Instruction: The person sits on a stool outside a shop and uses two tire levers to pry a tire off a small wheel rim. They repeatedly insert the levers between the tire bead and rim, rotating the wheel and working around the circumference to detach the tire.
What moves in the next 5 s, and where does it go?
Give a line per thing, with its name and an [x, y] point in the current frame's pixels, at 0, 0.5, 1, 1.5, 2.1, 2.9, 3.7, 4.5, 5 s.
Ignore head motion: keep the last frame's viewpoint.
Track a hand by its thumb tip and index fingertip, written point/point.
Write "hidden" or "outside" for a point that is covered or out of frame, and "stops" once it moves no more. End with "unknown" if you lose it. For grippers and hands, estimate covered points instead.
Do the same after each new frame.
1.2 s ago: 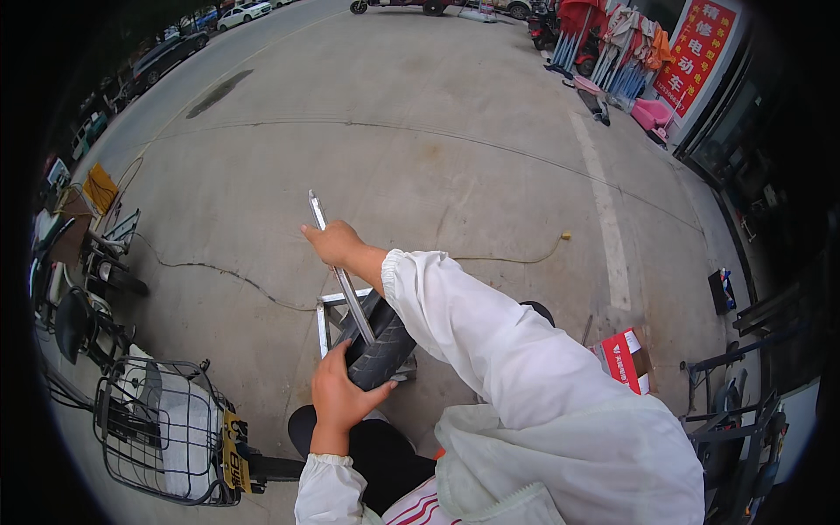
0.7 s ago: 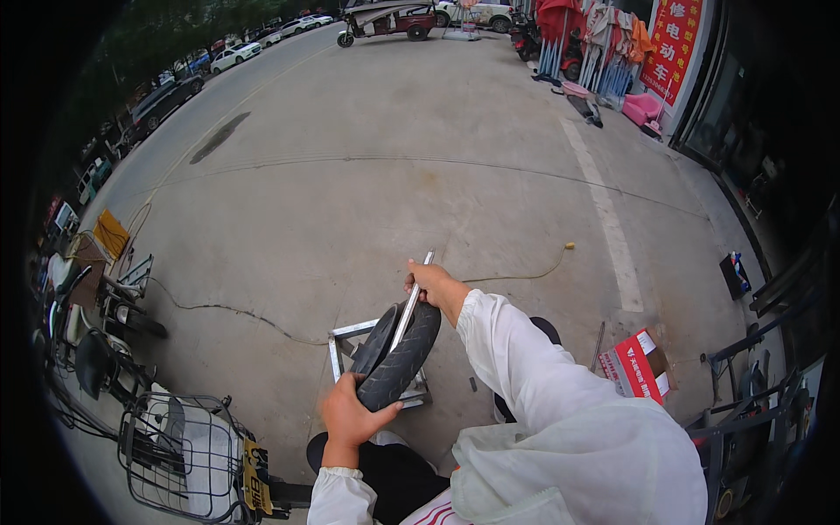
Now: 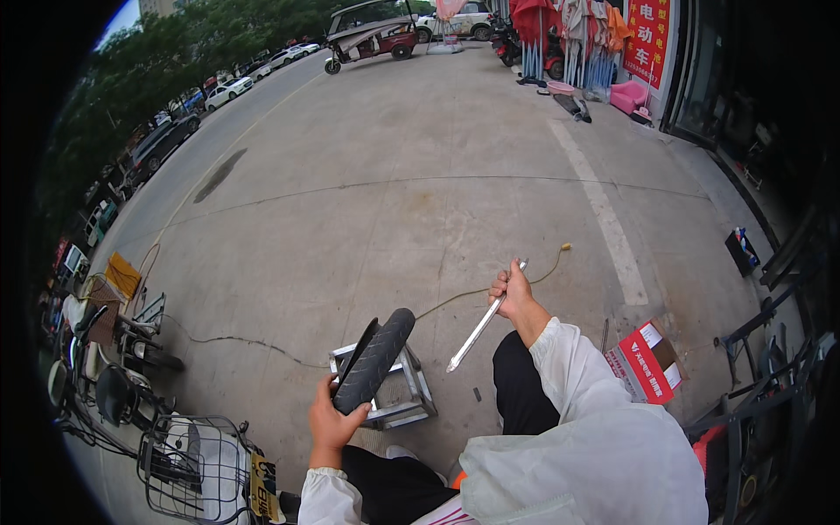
small wheel with black tire: [373, 362] [383, 348] [366, 359] [352, 358] [354, 361] stops
long steel tire lever: [487, 316] [489, 336] stops
left hand: [368, 405]/[338, 379] [379, 386]/[351, 348] [356, 359]/[338, 332] [325, 377]/[296, 358] [326, 345]/[312, 346] [332, 346]/[314, 347] stops
right hand: [516, 256]/[504, 277] [516, 280]/[505, 302] [508, 278]/[498, 301] stops

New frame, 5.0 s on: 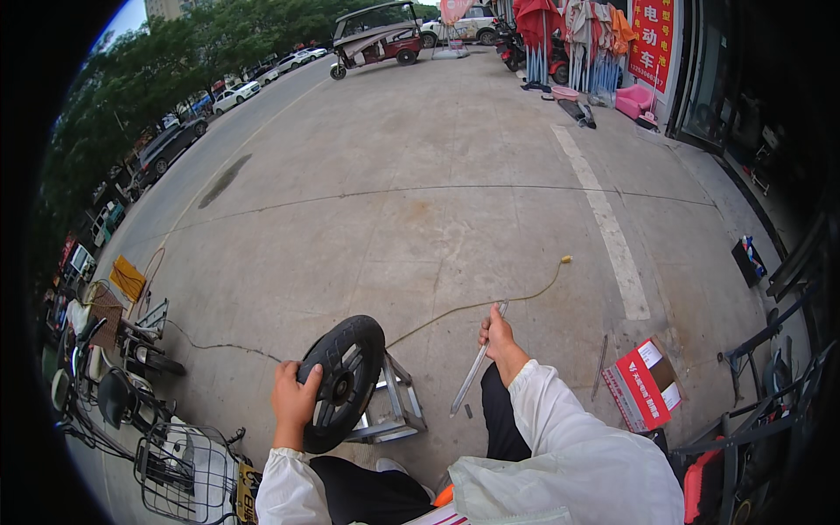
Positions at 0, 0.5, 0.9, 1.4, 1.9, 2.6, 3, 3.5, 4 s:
small wheel with black tire: [341, 383] [341, 384] [341, 384] [340, 384] [341, 381] [341, 390] [346, 407] [340, 414] [344, 414]
long steel tire lever: [478, 360] [477, 359] [478, 358] [478, 358] [474, 357] [471, 305] [342, 338] [291, 373] [321, 396]
left hand: [318, 369]/[301, 368] [318, 369]/[302, 368] [318, 369]/[302, 367] [318, 369]/[302, 369] [331, 383]/[306, 365] [338, 417]/[318, 384] [347, 441]/[329, 407] [357, 443]/[328, 401] [381, 446]/[352, 401]
right hand: [496, 301]/[486, 323] [494, 302]/[486, 323] [494, 302]/[485, 323] [494, 302]/[486, 323] [494, 300]/[483, 320] [506, 240]/[496, 269] [319, 280]/[349, 318] [258, 347]/[301, 373] [307, 406]/[347, 399]

